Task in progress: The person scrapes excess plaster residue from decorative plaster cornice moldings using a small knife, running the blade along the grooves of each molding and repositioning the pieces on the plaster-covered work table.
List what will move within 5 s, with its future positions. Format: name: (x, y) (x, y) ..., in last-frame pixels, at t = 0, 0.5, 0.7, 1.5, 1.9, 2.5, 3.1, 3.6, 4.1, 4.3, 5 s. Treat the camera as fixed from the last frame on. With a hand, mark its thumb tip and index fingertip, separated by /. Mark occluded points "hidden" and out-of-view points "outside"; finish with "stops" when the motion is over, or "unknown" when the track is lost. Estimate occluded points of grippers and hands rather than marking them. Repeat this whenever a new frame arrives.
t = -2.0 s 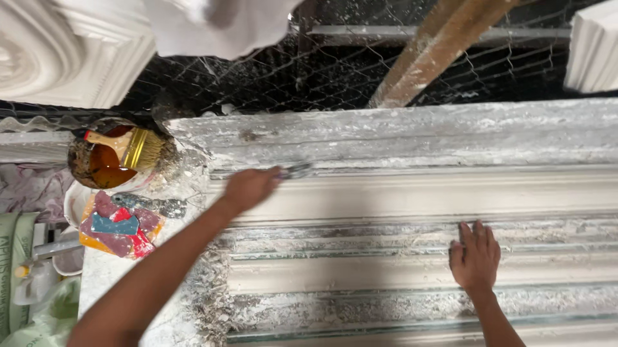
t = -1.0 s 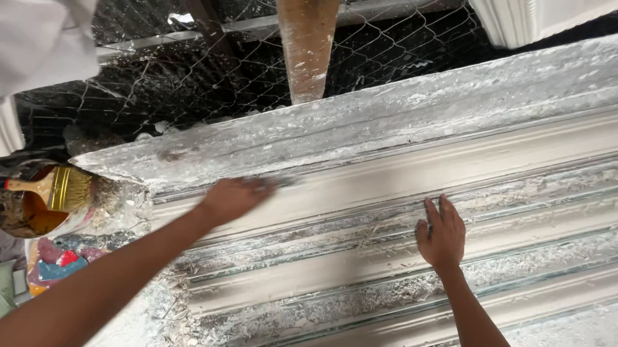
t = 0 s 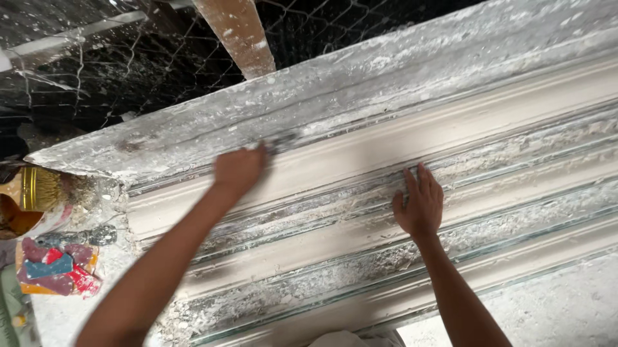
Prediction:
small scraping knife: (278, 144) (285, 135) (298, 131) (346, 135) (468, 92) (460, 82) (397, 112) (569, 61) (506, 67) (566, 51) outside
left hand: (266, 152)/(261, 145) (275, 145)/(271, 128) (285, 143)/(278, 126) (330, 149)/(355, 137) (457, 98)/(444, 102) (446, 91)/(440, 91) (366, 120)/(394, 107) (569, 62)/(548, 67) (497, 78)/(488, 72) (542, 68)/(546, 54) outside
right hand: (401, 192)/(407, 169) (391, 187)/(401, 164) (381, 193)/(393, 168) (522, 148)/(530, 130) (528, 149)/(534, 129) (525, 147)/(531, 129) (520, 150)/(529, 132) (524, 157)/(530, 133) outside outside outside

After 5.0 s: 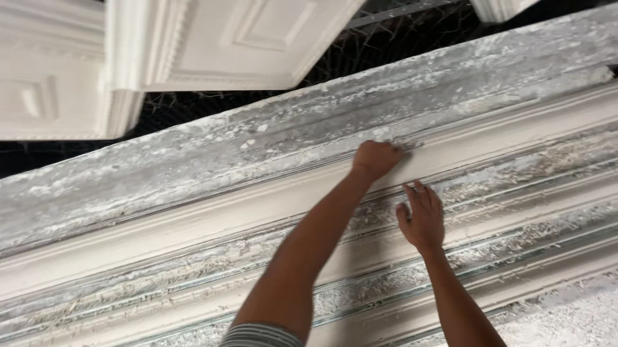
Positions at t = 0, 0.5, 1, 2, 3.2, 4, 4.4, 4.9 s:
small scraping knife: (408, 147) (275, 169) (296, 162) (367, 158) (454, 116) (424, 129) (492, 106) (443, 129)
left hand: (394, 155)/(397, 151) (260, 179)/(256, 168) (285, 171)/(279, 161) (349, 169)/(364, 153) (429, 130)/(437, 114) (421, 134)/(411, 125) (483, 114)/(474, 105) (423, 140)/(431, 127)
right hand: (401, 205)/(407, 186) (385, 210)/(397, 188) (450, 191)/(454, 170) (501, 180)/(509, 164) (487, 183)/(494, 162) (588, 152)/(586, 134) (583, 153)/(585, 133) (599, 154)/(603, 132)

